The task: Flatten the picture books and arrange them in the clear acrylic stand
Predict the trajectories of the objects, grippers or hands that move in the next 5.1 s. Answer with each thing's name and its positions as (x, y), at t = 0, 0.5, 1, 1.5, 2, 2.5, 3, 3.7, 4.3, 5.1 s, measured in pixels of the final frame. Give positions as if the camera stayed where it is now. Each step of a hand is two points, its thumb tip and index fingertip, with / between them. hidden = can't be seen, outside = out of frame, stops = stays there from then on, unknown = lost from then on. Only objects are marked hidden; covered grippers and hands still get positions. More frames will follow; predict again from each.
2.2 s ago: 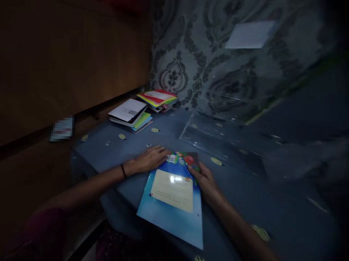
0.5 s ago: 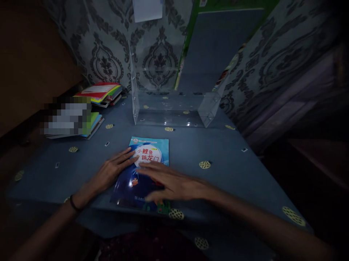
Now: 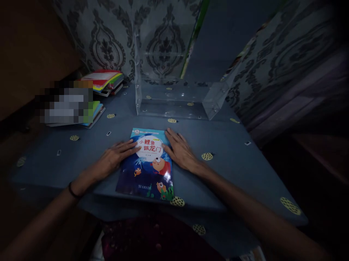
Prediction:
blue picture book with orange carp cover: (147, 162) (148, 162) (148, 161) (149, 156) (151, 157) (152, 156) (148, 157) (147, 159) (130, 153) (136, 148)
left hand: (125, 155)/(140, 149) (138, 138)/(143, 133) (159, 189)/(177, 185) (162, 193)/(176, 177) (165, 138)/(170, 135) (169, 151)/(162, 140) (165, 142)/(163, 136) (144, 151)/(142, 138) (139, 134)/(139, 128) (157, 149)/(155, 146)
right hand: (161, 145)/(162, 132) (161, 145)/(161, 132) (161, 144)/(161, 131) (167, 142)/(163, 133) (176, 136)/(171, 125) (177, 137)/(173, 128) (180, 133)/(176, 125) (163, 140)/(158, 134) (165, 138)/(157, 137) (172, 140)/(163, 136)

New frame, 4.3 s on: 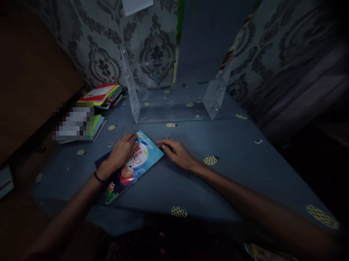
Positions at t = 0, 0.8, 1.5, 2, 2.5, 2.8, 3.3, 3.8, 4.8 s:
blue picture book with orange carp cover: (130, 163) (133, 159) (136, 160) (135, 160) (132, 160) (134, 160) (136, 161) (132, 161) (130, 154)
left hand: (137, 143)/(138, 137) (155, 158)/(153, 154) (154, 153)/(151, 158) (156, 161)/(154, 155) (156, 162)/(154, 154) (155, 160)/(153, 155) (157, 157)/(154, 156) (145, 159)/(145, 153) (132, 164)/(131, 156)
right hand: (162, 146)/(154, 145) (169, 147)/(160, 143) (170, 147)/(161, 144) (171, 145)/(163, 140) (165, 149)/(160, 147) (170, 144)/(163, 141) (173, 141)/(166, 137) (164, 156)/(159, 153) (150, 135)/(146, 132)

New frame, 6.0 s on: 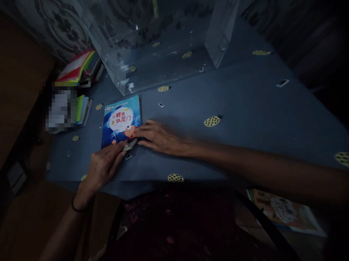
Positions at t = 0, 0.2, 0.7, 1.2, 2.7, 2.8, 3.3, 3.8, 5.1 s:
blue picture book with orange carp cover: (121, 127) (121, 127) (121, 127) (119, 129) (118, 132) (118, 132) (118, 132) (117, 132) (114, 134)
left hand: (124, 153)/(129, 145) (123, 153)/(129, 145) (122, 153)/(127, 146) (125, 154)/(129, 144) (131, 155)/(133, 142) (130, 155)/(133, 142) (131, 159)/(134, 142) (129, 158)/(134, 144) (125, 153)/(132, 146)
right hand: (138, 143)/(131, 139) (138, 143)/(130, 139) (140, 145)/(130, 138) (134, 143)/(129, 142) (150, 147)/(140, 151) (149, 147)/(139, 150) (148, 147)/(138, 150) (148, 147)/(137, 150) (130, 150)/(129, 152)

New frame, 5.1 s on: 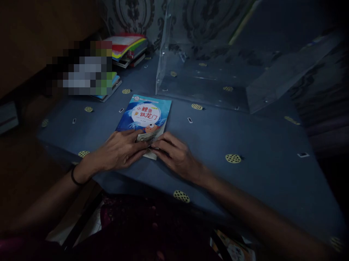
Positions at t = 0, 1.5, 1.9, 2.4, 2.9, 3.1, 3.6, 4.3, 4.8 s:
left hand: (146, 150)/(151, 145) (144, 137)/(135, 145) (148, 138)/(137, 146) (150, 143)/(144, 147) (148, 148)/(146, 147) stops
right hand: (153, 149)/(150, 150) (154, 160)/(154, 163) (154, 152)/(148, 148) (153, 152)/(148, 151) (154, 152)/(149, 152) (155, 153)/(150, 153) (160, 157)/(153, 160) (164, 158)/(154, 158) (161, 159)/(154, 164)

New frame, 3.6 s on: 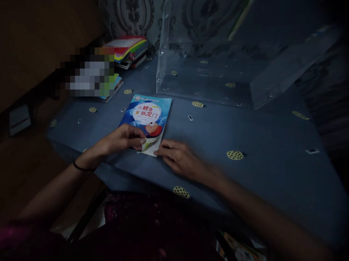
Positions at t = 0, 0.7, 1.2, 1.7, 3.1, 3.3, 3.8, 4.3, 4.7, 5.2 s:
left hand: (148, 145)/(146, 145) (149, 146)/(146, 145) (149, 146)/(147, 145) (149, 146)/(147, 145) (148, 145)/(147, 145) (147, 144)/(147, 144) (148, 145)/(147, 144) (148, 144)/(147, 144) (147, 144)/(146, 144) (149, 154)/(151, 156)

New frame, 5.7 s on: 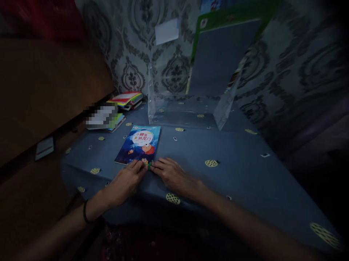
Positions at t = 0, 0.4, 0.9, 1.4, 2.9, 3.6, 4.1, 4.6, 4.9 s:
blue picture book with orange carp cover: (140, 145) (140, 145) (142, 145) (140, 145) (163, 133) (166, 133) (188, 116) (203, 92) (192, 118)
left hand: (137, 176)/(149, 170) (154, 149)/(159, 145) (154, 136)/(157, 132) (133, 138)/(131, 134) (151, 133)/(155, 134) (154, 139)/(156, 136) (174, 123)/(172, 125) (185, 107)/(185, 107) (180, 124)/(180, 127)
right hand: (158, 172)/(148, 171) (159, 174)/(149, 174) (157, 174)/(147, 170) (156, 175)/(147, 171) (178, 155)/(175, 152) (182, 152)/(181, 148) (197, 131)/(197, 134) unknown

